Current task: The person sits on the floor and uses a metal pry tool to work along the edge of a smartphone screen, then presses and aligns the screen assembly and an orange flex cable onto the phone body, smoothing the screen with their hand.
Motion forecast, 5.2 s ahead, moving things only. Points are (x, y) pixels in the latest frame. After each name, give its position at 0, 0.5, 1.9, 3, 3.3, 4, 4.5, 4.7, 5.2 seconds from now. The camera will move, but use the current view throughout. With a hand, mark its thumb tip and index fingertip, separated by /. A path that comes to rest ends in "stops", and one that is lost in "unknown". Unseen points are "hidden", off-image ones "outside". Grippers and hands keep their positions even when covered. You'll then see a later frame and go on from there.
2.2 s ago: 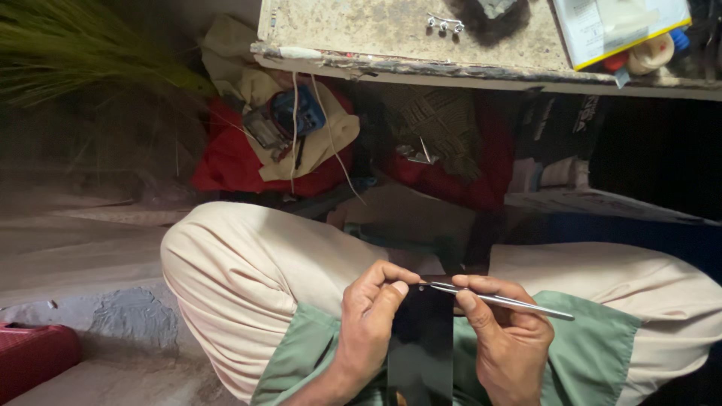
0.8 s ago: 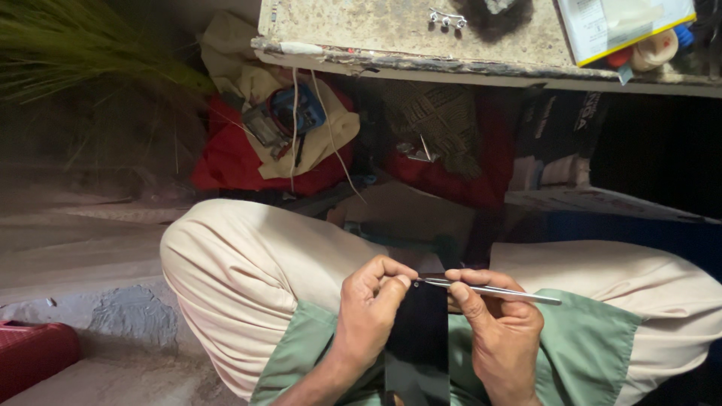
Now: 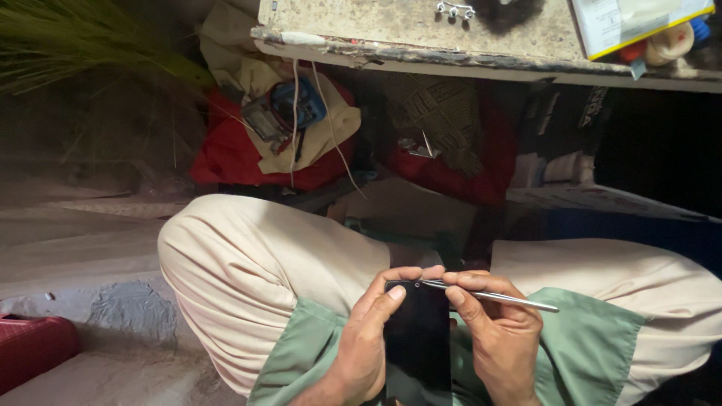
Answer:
black smartphone screen: (417, 345) (418, 348) (417, 345) (415, 346) (414, 346) (416, 335) (428, 335) stops
metal tweezers (pry tool): (489, 295) (488, 303) (489, 298) (489, 297) (511, 276) (479, 277) (485, 274) (483, 275) (484, 282)
left hand: (399, 290)/(421, 275) (396, 299)/(423, 278) (414, 290)/(414, 278) (404, 286)/(414, 283) (392, 283)/(411, 282) (383, 272)/(394, 266) (385, 279)/(400, 275) (385, 279)/(400, 276) (397, 285)/(403, 277)
right hand: (454, 295)/(461, 281) (449, 302)/(456, 290) (453, 298)/(459, 283) (453, 301)/(460, 285) (506, 271)/(490, 264) (448, 294)/(444, 296) (454, 292)/(448, 293) (453, 292)/(448, 296) (451, 299)/(450, 302)

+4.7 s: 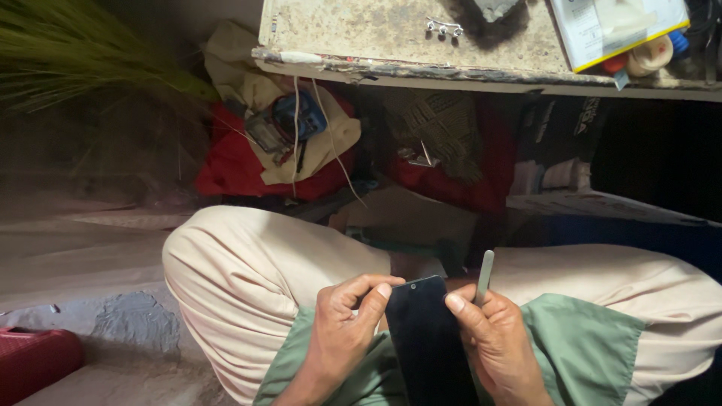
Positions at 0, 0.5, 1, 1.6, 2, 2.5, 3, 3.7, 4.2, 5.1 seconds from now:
black smartphone screen: (430, 344) (427, 347) (424, 350) (424, 347) (426, 349) (425, 349) (426, 350) (415, 348) stops
metal tweezers (pry tool): (484, 282) (485, 289) (479, 292) (477, 284) (479, 283) (477, 283) (478, 283) (522, 291) (475, 300) (473, 300)
left hand: (386, 287)/(401, 284) (397, 293)/(403, 284) (406, 289)/(403, 294) (390, 276)/(406, 289) (394, 284)/(410, 291) (390, 288)/(407, 294) (390, 287)/(407, 293) (374, 275)/(425, 269) (373, 279)/(424, 275) (375, 280)/(425, 277)
right hand: (454, 300)/(449, 303) (453, 306)/(452, 309) (447, 310)/(446, 311) (447, 304)/(447, 310) (449, 306)/(448, 311) (448, 305)/(450, 315) (448, 306)/(450, 315) (524, 286)/(485, 289) (461, 302)/(456, 289) (458, 300)/(452, 290)

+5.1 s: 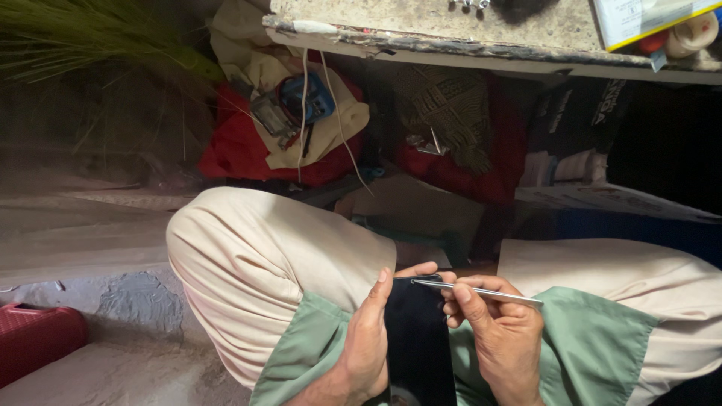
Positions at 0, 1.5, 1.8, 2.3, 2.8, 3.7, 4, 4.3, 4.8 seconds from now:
metal tweezers (pry tool): (478, 292) (481, 289) (487, 288) (499, 280) (499, 270) (486, 247) stops
left hand: (380, 268)/(431, 267) (382, 269)/(433, 269) (385, 268)/(436, 268) (394, 270)/(444, 274) (398, 267)/(449, 275) (401, 262)/(454, 275) stops
right hand: (463, 291)/(457, 281) (471, 289)/(462, 282) (475, 286)/(468, 278) (483, 286)/(474, 271) (482, 280)/(470, 273) (472, 262)/(462, 269) (470, 264)/(460, 271) stops

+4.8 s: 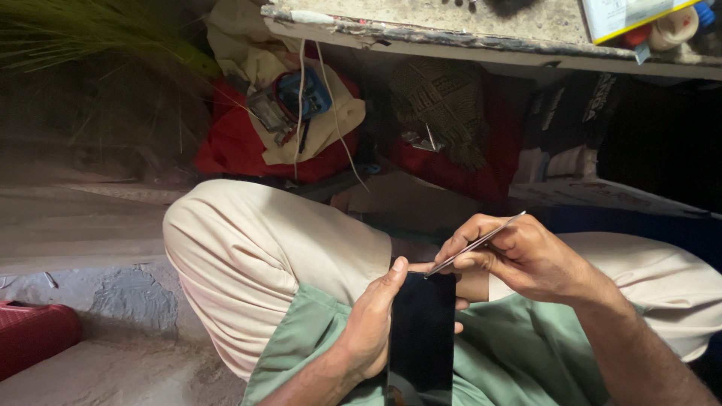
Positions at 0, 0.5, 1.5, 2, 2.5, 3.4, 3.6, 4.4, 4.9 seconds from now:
metal tweezers (pry tool): (477, 244) (475, 244) (532, 266) (508, 282) (494, 288) stops
left hand: (398, 256)/(449, 269) (417, 283)/(444, 269) (414, 287)/(439, 269) (409, 279)/(426, 270) (406, 281)/(424, 277) (412, 282)/(427, 277) stops
right hand: (461, 260)/(449, 261) (461, 261)/(447, 259) (525, 266)/(511, 254) (491, 285)/(488, 271) (478, 288)/(485, 279) (476, 289)/(483, 282) (475, 288)/(480, 282) stops

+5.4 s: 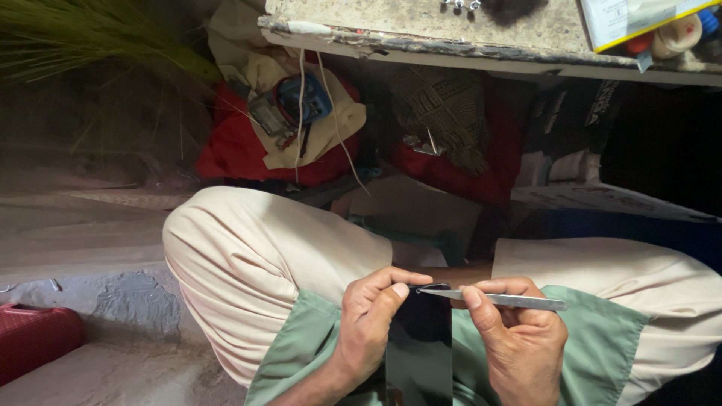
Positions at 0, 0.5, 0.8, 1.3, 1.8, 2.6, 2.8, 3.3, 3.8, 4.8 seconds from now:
black smartphone screen: (420, 347) (421, 347) (421, 347) (419, 346) (420, 346) (421, 345) (421, 345) (419, 346) (416, 348) (410, 331)
left hand: (403, 288)/(426, 287) (405, 288)/(428, 287) (416, 289)/(428, 286) (398, 279)/(425, 282) (419, 291)/(426, 285) (394, 278)/(424, 280) (402, 280)/(426, 279) (417, 283)/(425, 283) (407, 285)/(421, 285) (385, 288)/(384, 251)
right hand: (471, 298)/(478, 288) (473, 297)/(479, 288) (472, 297)/(480, 288) (487, 288)/(488, 282) (487, 283)/(485, 280) (490, 282)/(484, 277) (489, 282)/(484, 277) (482, 290)/(480, 282) (483, 295)/(479, 288) (466, 289)/(454, 278)

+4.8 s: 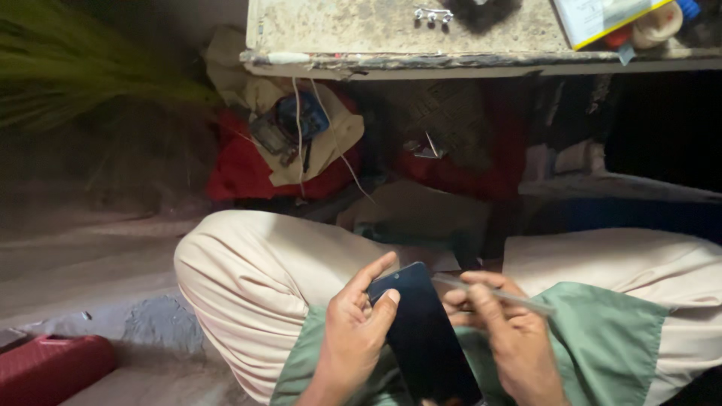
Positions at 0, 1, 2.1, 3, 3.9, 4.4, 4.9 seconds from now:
metal tweezers (pry tool): (496, 295) (494, 309) (494, 308) (492, 305) (505, 311) stops
left hand: (396, 296)/(392, 259) (393, 294)/(399, 273) (380, 277)/(402, 281) (373, 292)/(388, 301) (382, 281)/(401, 286) (384, 278)/(403, 285) (407, 274)/(407, 279)
right hand: (479, 291)/(466, 280) (458, 316)/(458, 294) (455, 316)/(458, 295) (461, 314)/(461, 292) (462, 321)/(468, 298) stops

